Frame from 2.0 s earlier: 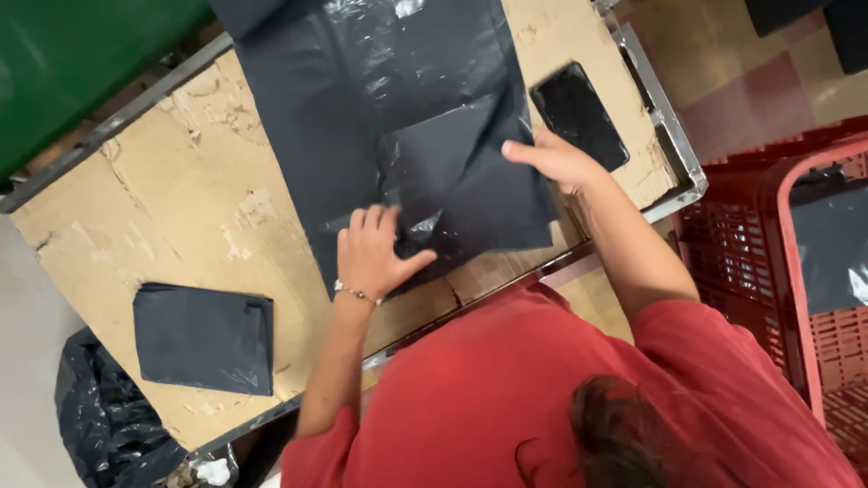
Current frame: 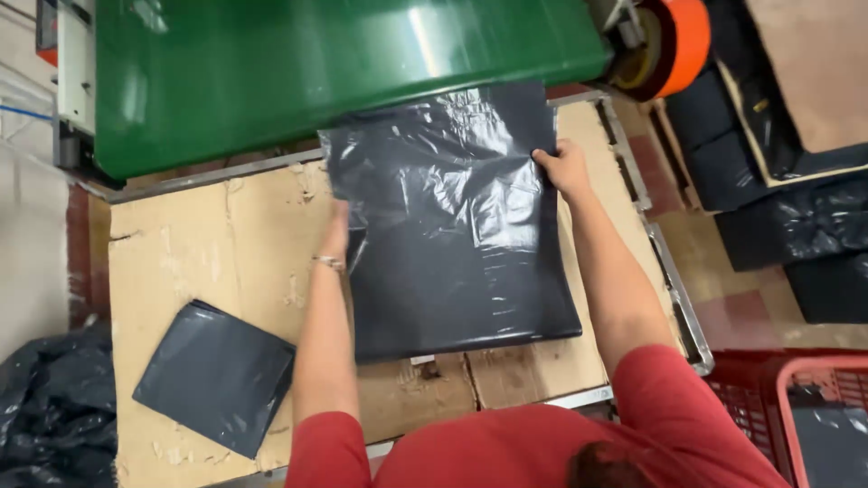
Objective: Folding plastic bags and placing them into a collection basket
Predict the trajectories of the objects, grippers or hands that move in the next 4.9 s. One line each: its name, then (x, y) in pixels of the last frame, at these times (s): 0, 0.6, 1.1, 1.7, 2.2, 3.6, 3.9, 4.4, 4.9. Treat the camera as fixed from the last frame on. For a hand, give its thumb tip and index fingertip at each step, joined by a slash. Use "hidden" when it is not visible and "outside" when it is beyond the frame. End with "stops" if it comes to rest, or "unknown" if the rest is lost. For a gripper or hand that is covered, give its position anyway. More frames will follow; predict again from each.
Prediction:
large black plastic bag: (454, 224) (465, 222) (481, 256) (474, 289) (482, 324) (317, 369) (233, 357) (217, 362) (240, 368)
folded black plastic bag stack: (214, 377) (214, 377) (214, 377) (214, 377) (214, 377) (214, 377) (214, 377) (214, 377) (239, 369)
left hand: (348, 196)/(358, 209) (460, 249)/(442, 218) (378, 215)/(420, 221) (402, 290)/(386, 277) (491, 383)/(479, 376) (224, 356)/(198, 357) (189, 330)/(167, 329) (208, 367)/(168, 345) (232, 333)/(200, 311)
right hand: (535, 153)/(541, 151) (514, 149)/(542, 133) (546, 202)/(544, 189) (581, 341)/(561, 311) (493, 408)/(468, 384) (378, 359)/(388, 337) (280, 370)/(286, 354) (250, 429)/(234, 393) (212, 475)/(211, 412)

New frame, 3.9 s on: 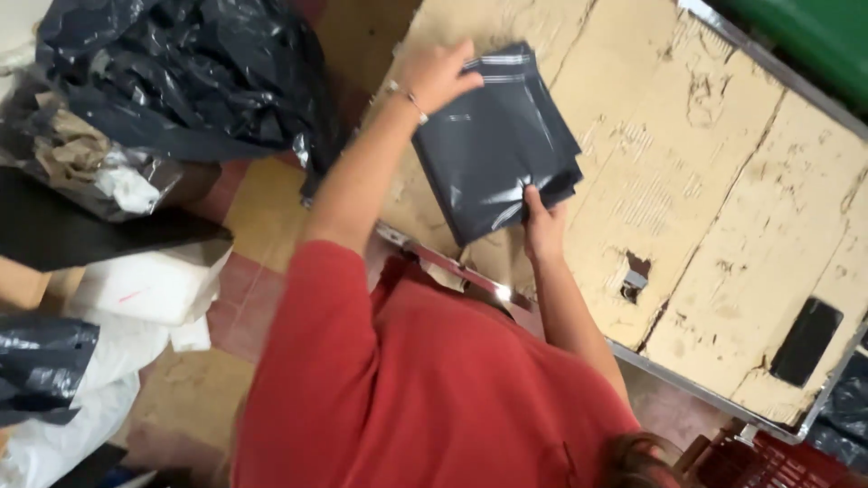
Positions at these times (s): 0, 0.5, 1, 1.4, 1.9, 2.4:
large black plastic bag: (495, 142) (503, 139) (497, 158) (581, 271) outside outside
folded black plastic bag stack: (456, 149) (456, 149) (475, 156) (550, 250) outside outside
left hand: (480, 83)/(463, 65) (489, 136)/(480, 85) (493, 118)/(481, 72) (587, 247)/(595, 223) (762, 428)/(767, 421) (652, 325)/(653, 318)
right hand: (530, 189)/(533, 179) (471, 216)/(500, 179) (443, 232)/(470, 178) (600, 279)/(644, 246) outside outside

